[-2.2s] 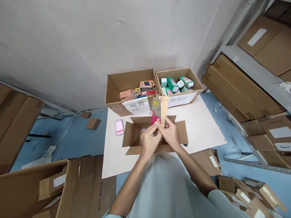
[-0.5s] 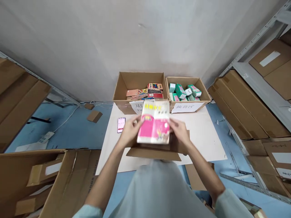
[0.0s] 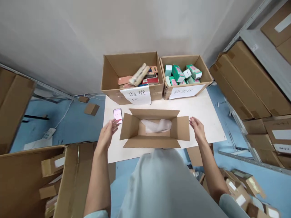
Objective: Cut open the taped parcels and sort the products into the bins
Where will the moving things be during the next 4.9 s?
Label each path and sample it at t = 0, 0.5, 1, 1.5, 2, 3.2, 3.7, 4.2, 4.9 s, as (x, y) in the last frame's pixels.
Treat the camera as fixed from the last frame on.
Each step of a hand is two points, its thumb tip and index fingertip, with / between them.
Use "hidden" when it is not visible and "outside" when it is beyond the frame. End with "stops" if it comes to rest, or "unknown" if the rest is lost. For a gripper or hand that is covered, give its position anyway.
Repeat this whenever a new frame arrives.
long open cardboard box with wrapping: (155, 128) (156, 129) (172, 144) (228, 199) (270, 216) hidden hidden hidden hidden
right hand: (190, 116)/(188, 116) (176, 136)/(174, 130) (200, 176)/(198, 162) outside outside (171, 178)/(172, 171) (100, 188)/(109, 177) (52, 184)/(63, 178) (32, 211)/(40, 206)

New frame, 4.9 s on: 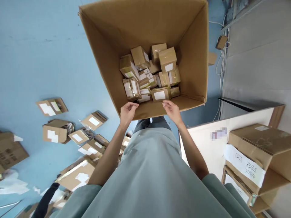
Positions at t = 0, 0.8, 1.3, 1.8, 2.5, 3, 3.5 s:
taped parcel with notched white label: (129, 89) (126, 87) (135, 86) (143, 86) (147, 72) (147, 69) (146, 67)
left hand: (136, 106)/(138, 105) (134, 97)/(131, 92) (138, 93)/(139, 91) (142, 91)/(140, 88) (142, 84)/(141, 81) (148, 76)/(149, 73) (153, 62)/(159, 68)
right hand: (163, 104)/(161, 102) (135, 95)/(139, 95) (139, 90)/(143, 87) (149, 85)/(148, 84) (159, 66)/(164, 60) (158, 62)/(174, 56) (160, 69)/(175, 52)

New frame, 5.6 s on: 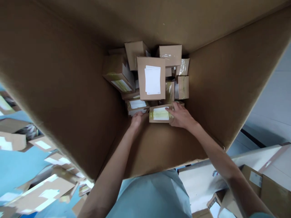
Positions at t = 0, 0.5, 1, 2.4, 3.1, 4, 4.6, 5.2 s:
taped parcel with rectangular white label: (162, 114) (159, 75) (159, 66) (159, 66) (159, 66) (148, 102) (149, 105) hidden
taped parcel with overlapping white labels: (137, 107) (137, 107) (137, 107) (143, 112) (241, 116) (186, 94) (207, 113) outside
left hand: (140, 111)/(142, 111) (132, 84)/(135, 82) (132, 100)/(132, 97) (141, 120)/(140, 106) (159, 103)/(151, 85) (155, 93)/(152, 82) (157, 95)/(156, 89) (164, 123)/(163, 108)
right hand: (171, 123)/(165, 108) (173, 94)/(169, 87) (170, 98)/(166, 99) (156, 111)/(155, 112) (205, 106)/(194, 84) (185, 93)/(174, 86) unknown

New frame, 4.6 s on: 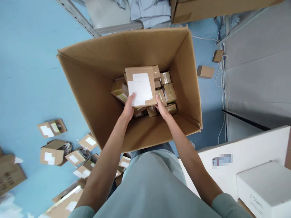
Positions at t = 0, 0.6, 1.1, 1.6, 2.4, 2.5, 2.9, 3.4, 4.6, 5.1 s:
taped parcel with rectangular white label: (142, 107) hidden hidden hidden hidden (222, 209) (214, 198) (218, 199) (227, 197) (227, 197)
taped parcel with overlapping white labels: (141, 87) (142, 97) (219, 191) outside outside outside outside (223, 217) outside outside
left hand: (134, 92)/(137, 91) (134, 102)/(139, 99) (186, 179)/(187, 151) outside/(223, 202) outside/(221, 202) (226, 215)/(219, 197) (207, 209)/(215, 193) (217, 207)/(217, 187) (187, 168)/(185, 158) (145, 115)/(142, 114)

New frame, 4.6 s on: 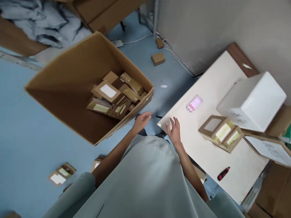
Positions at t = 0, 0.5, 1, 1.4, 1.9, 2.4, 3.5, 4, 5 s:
taped parcel with rectangular white label: (108, 91) (108, 91) (106, 92) (102, 95) (105, 84) (174, 112) (214, 119) (220, 124) (228, 134)
taped parcel with rectangular white label: (217, 130) (217, 130) (217, 130) (217, 130) (217, 130) (217, 130) (217, 130) (217, 127) (234, 143)
taped parcel with overlapping white labels: (233, 139) (233, 139) (233, 139) (233, 139) (233, 139) (233, 139) (233, 139) (234, 138) (251, 154)
left hand: (152, 116)/(152, 114) (110, 104)/(109, 106) (113, 100)/(112, 100) (94, 98)/(99, 100) (89, 88)/(101, 90) (164, 102)/(164, 103) (209, 133)/(208, 124) unknown
right hand: (167, 123)/(169, 118) (121, 102)/(124, 99) (117, 95)/(119, 94) (106, 91)/(109, 88) (113, 98)/(117, 87) (173, 136)/(178, 125) (215, 149)/(212, 145) (223, 142)/(226, 140) (240, 156)/(242, 154)

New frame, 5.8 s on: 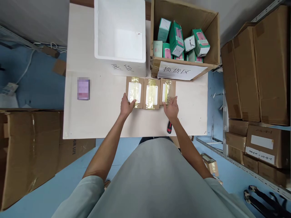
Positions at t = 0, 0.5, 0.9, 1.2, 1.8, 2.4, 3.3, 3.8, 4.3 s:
right hand: (164, 102)/(170, 98) (164, 102)/(171, 98) (164, 102)/(171, 98) (164, 102)/(171, 97) (164, 102)/(171, 97) (164, 103)/(170, 97) (164, 103)/(170, 97) (164, 103)/(170, 97) (156, 108)/(166, 97)

